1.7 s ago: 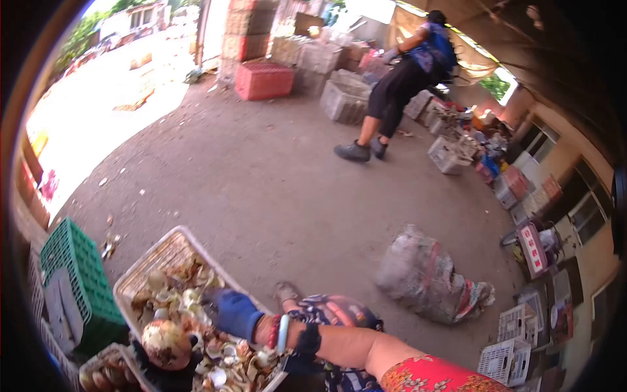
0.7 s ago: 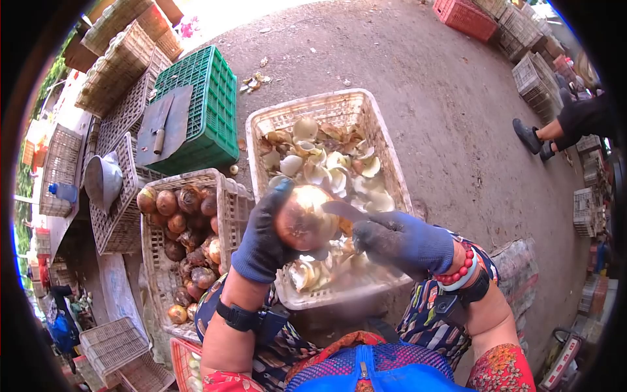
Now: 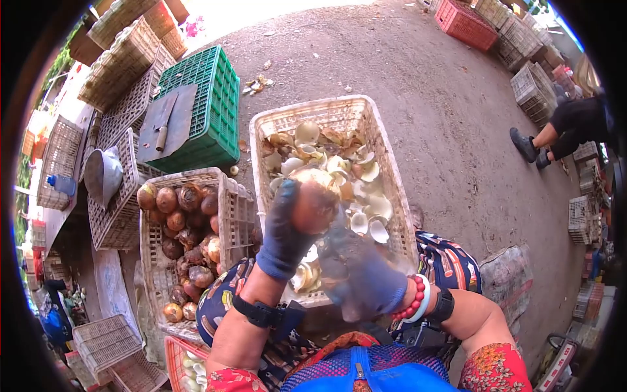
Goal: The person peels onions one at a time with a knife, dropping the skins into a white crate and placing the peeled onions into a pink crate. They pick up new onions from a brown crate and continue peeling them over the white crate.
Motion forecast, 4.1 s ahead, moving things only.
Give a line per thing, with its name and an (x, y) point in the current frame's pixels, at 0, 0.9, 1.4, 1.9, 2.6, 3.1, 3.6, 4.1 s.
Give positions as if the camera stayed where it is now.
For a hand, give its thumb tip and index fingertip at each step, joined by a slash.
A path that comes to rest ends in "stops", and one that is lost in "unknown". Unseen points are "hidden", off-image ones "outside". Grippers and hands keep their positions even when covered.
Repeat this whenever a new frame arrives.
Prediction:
onion: (312, 201) (281, 193) (313, 200) (293, 195) (336, 194) (314, 207) stops
curved knife with orange handle: hidden (323, 199) (361, 173) (367, 174) (374, 174) (417, 173) (338, 211) (324, 217)
left hand: (284, 178)/(313, 179) (256, 188)/(280, 163) (322, 210)/(308, 169) (268, 179)/(285, 169) (323, 201)/(317, 177) (313, 223)/(311, 195) (319, 221)/(316, 184) (330, 226)/(318, 186)
right hand: (326, 272)/(326, 270) (333, 226)/(330, 198) (331, 231)/(347, 150) (331, 291)/(321, 273) (351, 212)/(365, 162) (394, 180)/(381, 180) (362, 226)/(356, 199) (354, 227)/(352, 200)

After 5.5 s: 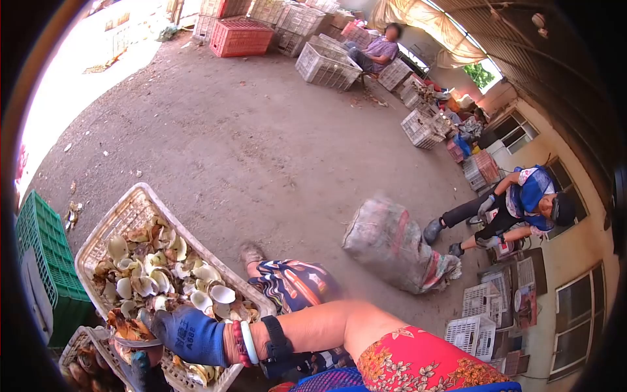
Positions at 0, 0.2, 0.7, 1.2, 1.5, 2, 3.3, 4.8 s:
onion: (135, 338) (139, 336) (144, 345) (144, 347) (146, 351) (133, 340) (145, 349) (148, 345)
curved knife with orange handle: (140, 343) (144, 340) (144, 325) (145, 311) (147, 307) (151, 299) (154, 336) (158, 325)
left hand: (137, 353)/(130, 325) (137, 352)/(141, 333) (135, 364)/(129, 327) (136, 361)/(133, 324) (132, 370)/(139, 337) (128, 367)/(120, 323) (134, 357)/(127, 333) (132, 342)/(132, 326)
right hand: (171, 338)/(161, 323) (172, 338)/(160, 323) (171, 333)/(165, 325) (165, 316)/(144, 297) (170, 307)/(163, 295) (154, 325)/(163, 330) (167, 349)/(169, 347) (168, 324)/(168, 321)

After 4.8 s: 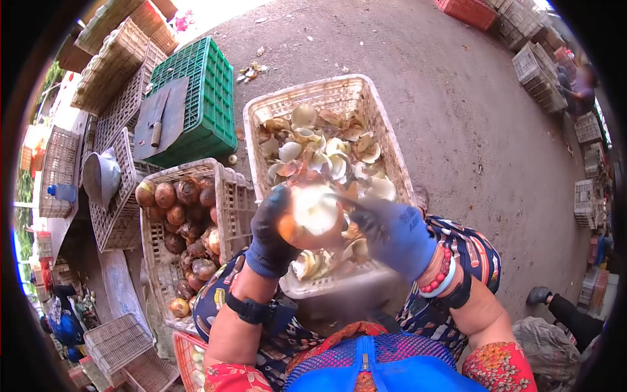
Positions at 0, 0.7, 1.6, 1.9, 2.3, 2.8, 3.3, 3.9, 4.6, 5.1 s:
onion: (311, 214) (309, 212) (306, 227) (303, 206) (319, 200) (312, 200) (261, 170) (326, 214) (323, 206) (298, 191)
curved knife with orange handle: (347, 203) (335, 214) (322, 229) (338, 229) (349, 196) (353, 195) (329, 208) (358, 181) (372, 164) (373, 162)
left hand: (296, 201)/(305, 186) (279, 199)/(307, 182) (276, 201)/(308, 189) (274, 187)/(304, 180) (302, 205)/(320, 180) (321, 229)/(292, 168) (236, 181)/(249, 155) (341, 246)/(317, 182) (300, 195)/(316, 181) (306, 197)/(308, 169)
right hand: (364, 208)/(361, 206) (351, 232)/(349, 223) (343, 244)/(344, 267) (353, 237)/(353, 267) (350, 219)/(339, 226) (355, 224)/(348, 214) (335, 237)/(333, 219) (361, 224)/(353, 190) (356, 205)/(358, 156) (358, 204)/(359, 180)

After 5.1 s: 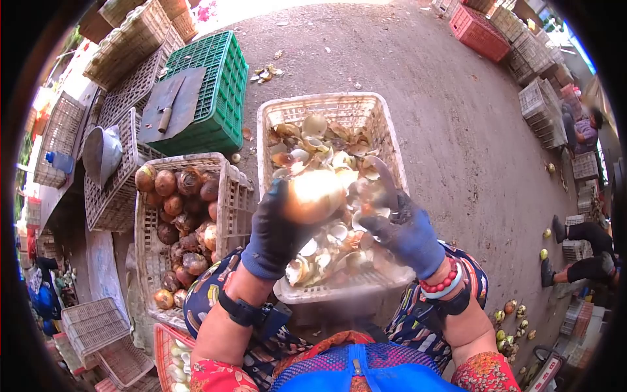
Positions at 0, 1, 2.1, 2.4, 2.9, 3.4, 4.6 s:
onion: (313, 197) (330, 212) (328, 226) (306, 220) (325, 212) (328, 223) (307, 208)
curved knife with orange handle: (386, 179) (352, 186) (368, 185) (368, 186) (363, 185) (358, 195) (357, 182)
left hand: (324, 204)/(324, 177) (311, 197)/(324, 194) (305, 207)/(324, 206) (321, 241)/(293, 193) (292, 180)/(326, 192) (309, 199)/(324, 200) (318, 213)/(306, 190)
right hand: (369, 216)/(370, 195) (346, 225)/(355, 202) (361, 212)/(363, 193) (374, 210)/(383, 192) (353, 222)/(352, 192) (350, 239)/(353, 204) (344, 220)/(349, 200)

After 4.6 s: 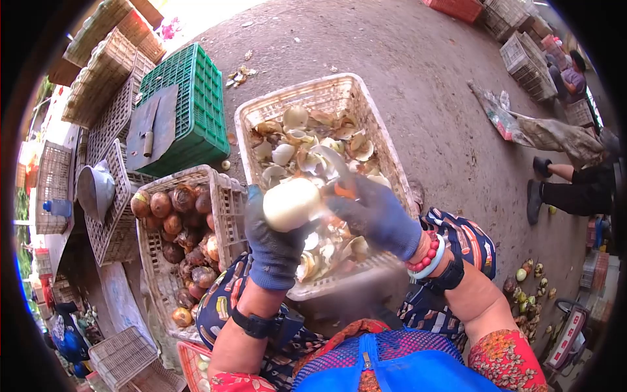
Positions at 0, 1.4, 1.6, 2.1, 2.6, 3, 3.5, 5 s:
onion: (292, 204) (298, 206) (308, 209) (288, 205) (312, 216) (312, 211) (305, 221) (301, 223)
curved knife with orange handle: (338, 168) (356, 164) (343, 171) (349, 157) (355, 152) (364, 153) hidden (335, 194)
left hand: (303, 207)/(290, 186) (292, 193)/(293, 178) (289, 187)/(296, 176) (307, 203)/(295, 185) (289, 185)/(309, 181) (311, 204)/(309, 181) (278, 203)/(304, 186) (290, 202)/(302, 187)
right hand: (331, 210)/(334, 187) (344, 202)/(348, 182) (338, 208)/(342, 185) (337, 186)/(330, 181) (352, 179)/(342, 189) (372, 177)/(350, 191) (410, 166)/(368, 166) (324, 251)/(326, 201)

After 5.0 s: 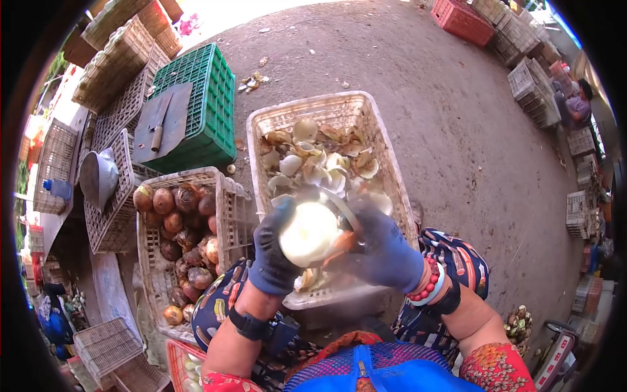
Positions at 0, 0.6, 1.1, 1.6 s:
onion: (310, 234) (285, 210) (305, 220) (278, 230)
curved knife with orange handle: (345, 210) (314, 241) (340, 198) (384, 205)
left hand: (301, 214)/(312, 200) (256, 188)/(277, 173) (277, 203)/(294, 193) (257, 226)/(276, 197)
right hand: (330, 263)/(336, 215) (324, 292)/(316, 266) (326, 234)/(327, 197) (379, 208)/(386, 196)

